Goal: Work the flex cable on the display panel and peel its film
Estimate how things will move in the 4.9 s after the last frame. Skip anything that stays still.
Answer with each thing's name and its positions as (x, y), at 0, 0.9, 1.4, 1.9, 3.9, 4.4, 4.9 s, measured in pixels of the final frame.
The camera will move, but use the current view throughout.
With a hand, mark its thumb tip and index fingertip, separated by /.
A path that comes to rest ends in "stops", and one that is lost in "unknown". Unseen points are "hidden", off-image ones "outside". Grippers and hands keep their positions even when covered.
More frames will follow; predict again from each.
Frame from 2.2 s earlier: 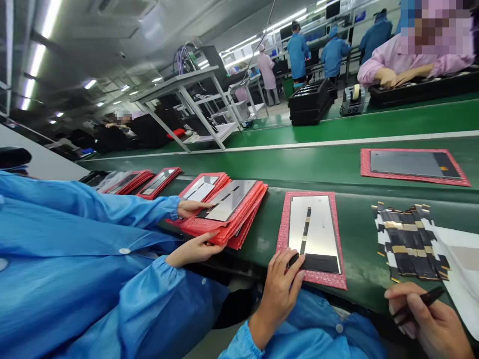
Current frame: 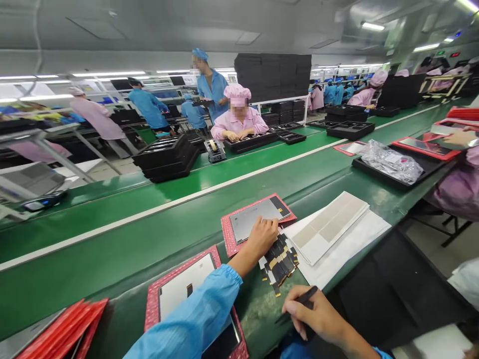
black tweezers: (301, 300) (321, 219) (320, 218) (319, 207) (261, 264) hidden hidden
display panel on red bubble sleeve: (257, 218) (257, 219) (257, 219) (257, 219) (216, 247) (199, 317) (194, 318)
left hand: (275, 229)/(277, 227) (314, 269)/(318, 262) (313, 268)/(319, 262) (312, 258)/(308, 255) (191, 224)/(191, 218) (199, 257)/(203, 249) (187, 268)/(191, 251)
right hand: (289, 309)/(286, 313) (314, 221)/(313, 224) (314, 220)/(313, 223) (309, 208)/(307, 211) (238, 282)/(236, 267) unknown

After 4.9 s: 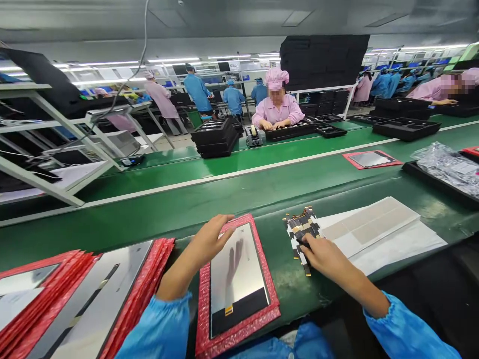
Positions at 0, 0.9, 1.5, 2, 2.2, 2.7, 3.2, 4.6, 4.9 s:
black tweezers: hidden (318, 245) (318, 245) (329, 226) (319, 225) (250, 248) (236, 272) stops
black flex cable: hidden hidden hidden (306, 225) (300, 223) (230, 252) (210, 270) (212, 267) (212, 267)
left hand: (235, 230)/(236, 219) (213, 309)/(210, 282) (213, 307)/(210, 283) (224, 319)/(224, 296) (229, 327)/(232, 303) (222, 327)/(225, 306) stops

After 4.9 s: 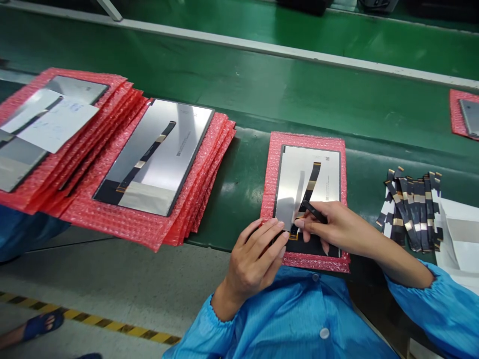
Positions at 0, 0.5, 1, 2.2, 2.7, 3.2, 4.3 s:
black tweezers: (317, 213) (316, 212) (314, 210) (329, 210) (401, 215) hidden (415, 133)
display panel on red bubble sleeve: (469, 115) (469, 115) (469, 115) (469, 115) (469, 115) outside (413, 108)
black flex cable: (306, 197) (307, 196) (307, 196) (316, 206) (331, 215) stops
left hand: (282, 249)/(290, 236) (285, 251)/(294, 236) (285, 250)/(295, 236) (288, 257)/(295, 241) (277, 243)/(283, 233) (302, 223)/(328, 211) (404, 114)/(396, 114)
right hand: (298, 226)/(300, 230) (299, 225)/(298, 230) (298, 222)/(298, 227) (316, 218)/(310, 189) (388, 208)/(384, 222) outside (409, 136)/(419, 143)

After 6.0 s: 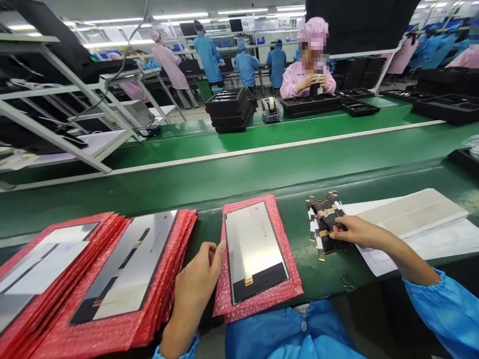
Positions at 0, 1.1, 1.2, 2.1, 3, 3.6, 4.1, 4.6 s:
black tweezers: hidden (256, 245) (256, 247) (255, 246) (253, 248) (259, 242) (291, 275) (413, 224)
left hand: (226, 248)/(219, 253) (251, 299)/(242, 279) (253, 300)/(242, 279) (251, 299)/(244, 280) (252, 301)/(252, 284) (259, 305)/(251, 283) (253, 307)/(252, 285) unknown
right hand: (331, 230)/(341, 232) (246, 263)/(254, 264) (246, 264)/(253, 265) (246, 266)/(252, 268) (247, 266)/(255, 267) (249, 260)/(256, 259) (289, 283)/(293, 304) (400, 223)/(395, 222)

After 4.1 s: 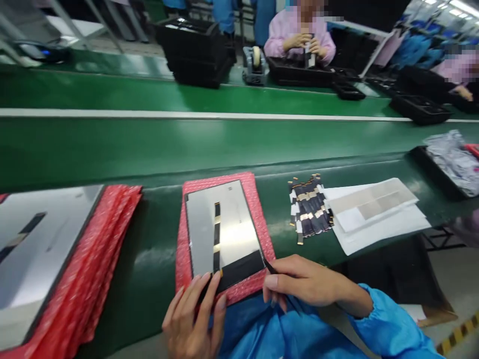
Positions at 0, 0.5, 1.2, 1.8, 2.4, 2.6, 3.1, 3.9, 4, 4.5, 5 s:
black tweezers: (271, 268) (386, 211) (377, 196) (371, 196) (376, 211) (375, 226) (371, 275) (309, 246) (299, 247) (291, 253) (292, 253)
gray film strip: hidden hidden hidden hidden (363, 203) (352, 216) (318, 256) (250, 264) (246, 264) stops
right hand: (270, 279)/(272, 301) (377, 210)/(370, 208) (367, 197)/(369, 197) (361, 195)/(360, 201) (367, 210)/(372, 215) unknown

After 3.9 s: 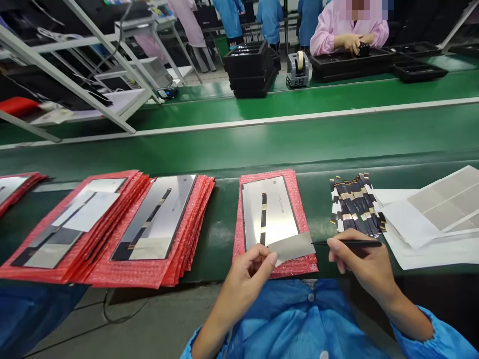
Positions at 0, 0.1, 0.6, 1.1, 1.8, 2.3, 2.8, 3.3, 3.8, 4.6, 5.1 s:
black tweezers: (350, 243) (339, 243) (330, 249) stops
left hand: (279, 258)/(272, 272) (275, 258)/(268, 272) (273, 259)/(268, 271) (272, 260)/(267, 270) (271, 260)/(268, 267) (271, 260)/(267, 267) (272, 260)/(267, 267) (272, 259)/(267, 266) (272, 260)/(267, 267) (271, 260)/(257, 268) (296, 277)/(300, 259)
right hand: (330, 243)/(330, 252) (323, 242)/(324, 249) (315, 248)/(316, 253) (314, 249)/(313, 252) (313, 248)/(313, 252) (314, 249)/(313, 251) (314, 248)/(312, 250) stops

